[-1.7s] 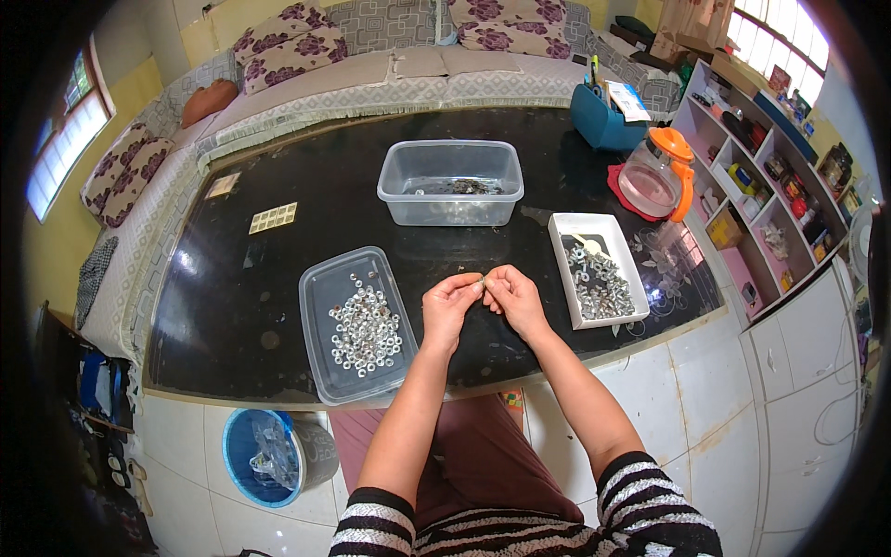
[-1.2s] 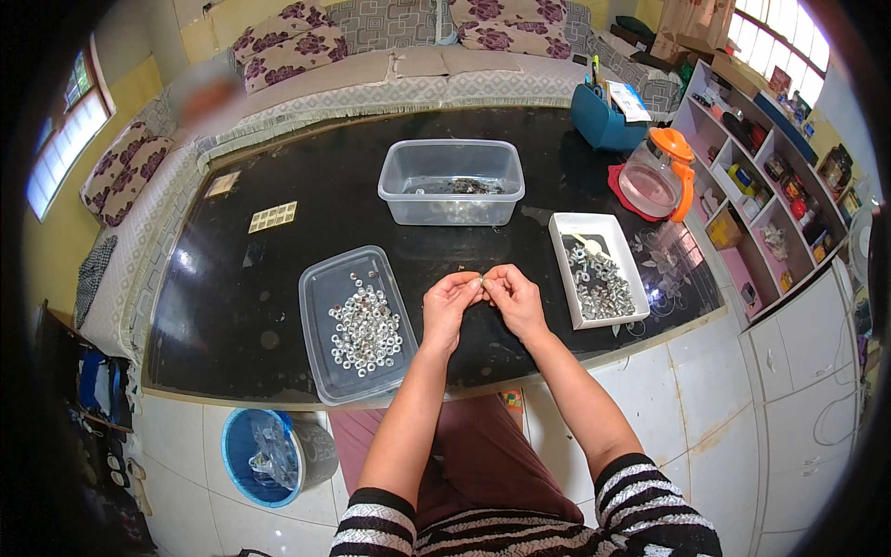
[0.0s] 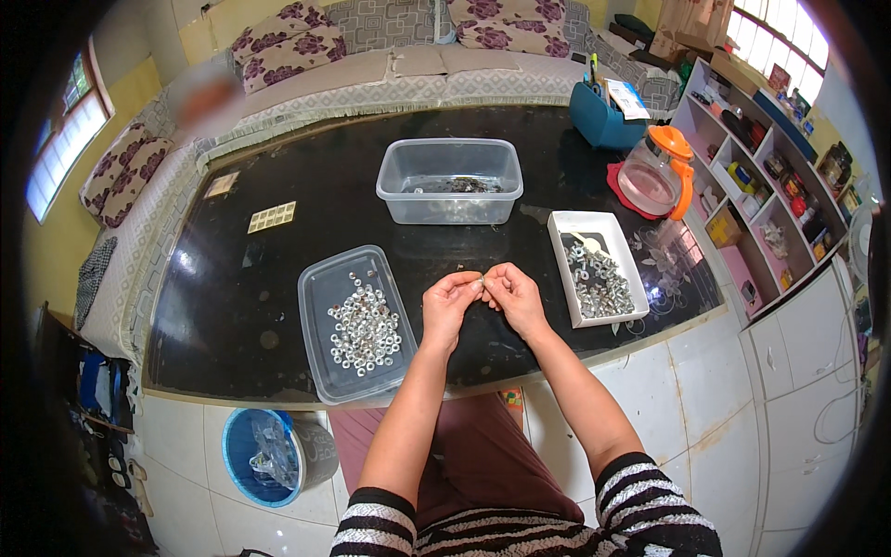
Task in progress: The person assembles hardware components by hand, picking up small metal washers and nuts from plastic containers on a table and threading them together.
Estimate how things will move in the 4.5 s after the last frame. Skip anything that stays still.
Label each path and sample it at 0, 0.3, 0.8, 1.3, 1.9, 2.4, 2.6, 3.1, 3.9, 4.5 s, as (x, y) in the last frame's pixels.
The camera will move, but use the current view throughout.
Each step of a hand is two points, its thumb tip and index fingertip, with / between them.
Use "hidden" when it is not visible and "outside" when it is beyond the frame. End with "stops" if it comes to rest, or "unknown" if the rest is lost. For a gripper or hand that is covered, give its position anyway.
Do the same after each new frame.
small metal bolt with washer and nut: (482, 280) (484, 282) (480, 283) (460, 219) hidden hidden hidden hidden hidden hidden
left hand: (478, 284)/(477, 274) (480, 285)/(477, 275) (476, 286)/(473, 277) (459, 225)/(458, 219) (445, 188)/(443, 183) (491, 259)/(492, 252) (503, 273)/(504, 266) (507, 278)/(507, 272) (562, 274)/(563, 264) (564, 280)/(563, 271)
right hand: (488, 279)/(487, 281) (490, 278)/(487, 285) (490, 277)/(493, 283) (485, 282)/(488, 285) (478, 285)/(483, 287) (555, 276)/(557, 278) (603, 265)/(604, 266) (591, 279)/(591, 275) (607, 275)/(606, 266) (605, 275)/(604, 267)

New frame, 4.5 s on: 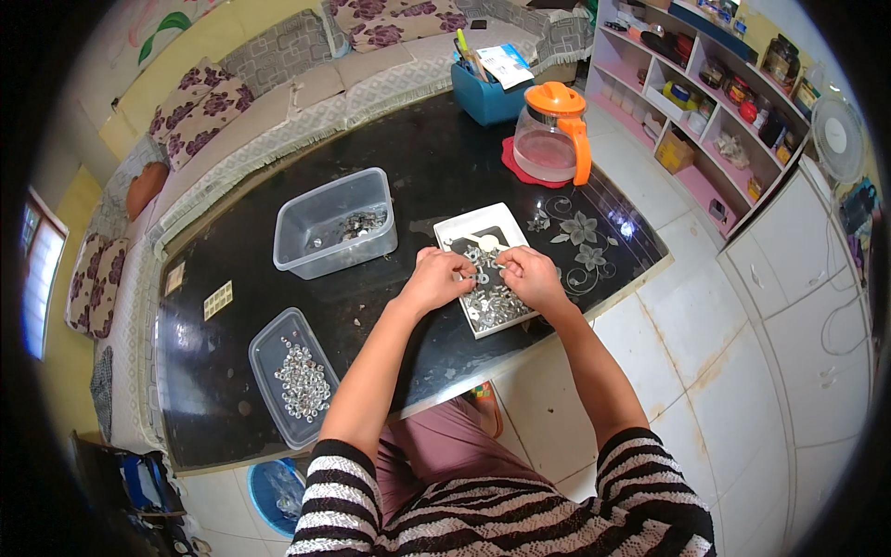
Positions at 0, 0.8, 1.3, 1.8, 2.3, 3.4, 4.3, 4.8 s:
small metal bolt: (497, 265) (407, 316) (398, 322) (495, 276) (497, 275) (368, 341) (371, 349) (376, 340)
flat metal washer: (472, 274) (396, 322) (394, 324) (491, 276) (492, 275) (366, 342) (370, 349) (375, 340)
left hand: (468, 286)/(466, 278) (397, 330)/(393, 317) (396, 329)/(392, 317) (488, 285)/(488, 271) (488, 286)/(487, 267) (368, 352)/(363, 339) (353, 369)/(346, 358) (304, 405)/(301, 393)
right hand: (509, 271)/(506, 262) (414, 320)/(409, 312) (405, 324)/(402, 317) (499, 281)/(496, 272) (505, 286)/(503, 270) (375, 341)/(370, 336) (377, 342)/(368, 343) (382, 335)/(375, 333)

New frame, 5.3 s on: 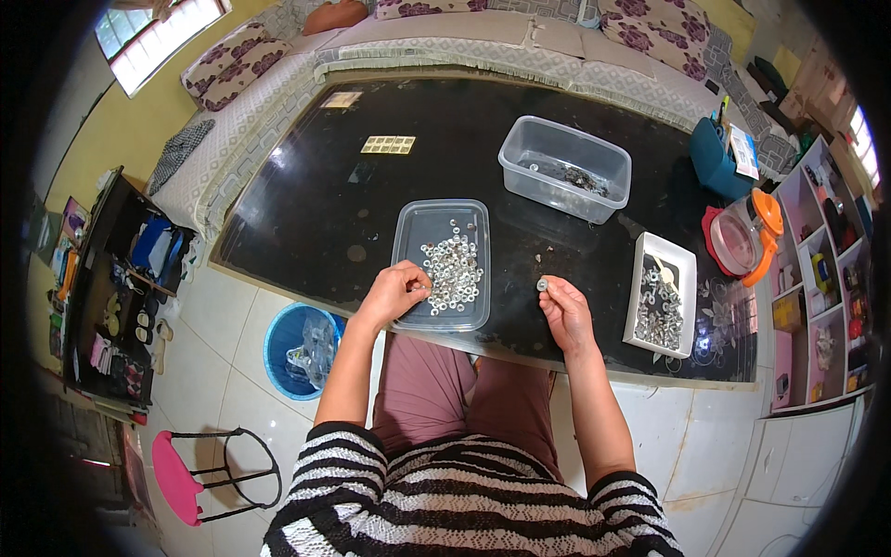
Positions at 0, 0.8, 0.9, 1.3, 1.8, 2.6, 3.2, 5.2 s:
small metal bolt: (551, 284) (566, 286) (566, 286) (558, 285) (557, 284) (557, 282) (556, 279) (560, 262)
flat metal washer: (550, 284) (564, 286) (565, 286) (557, 285) (556, 284) (556, 282) (555, 279) (559, 262)
small silver hex nut: (427, 285) (557, 284) (557, 285) (552, 285) (553, 284) (553, 283) hidden (556, 262)
left hand: (425, 294)/(425, 285) (548, 285)/(552, 276) stops

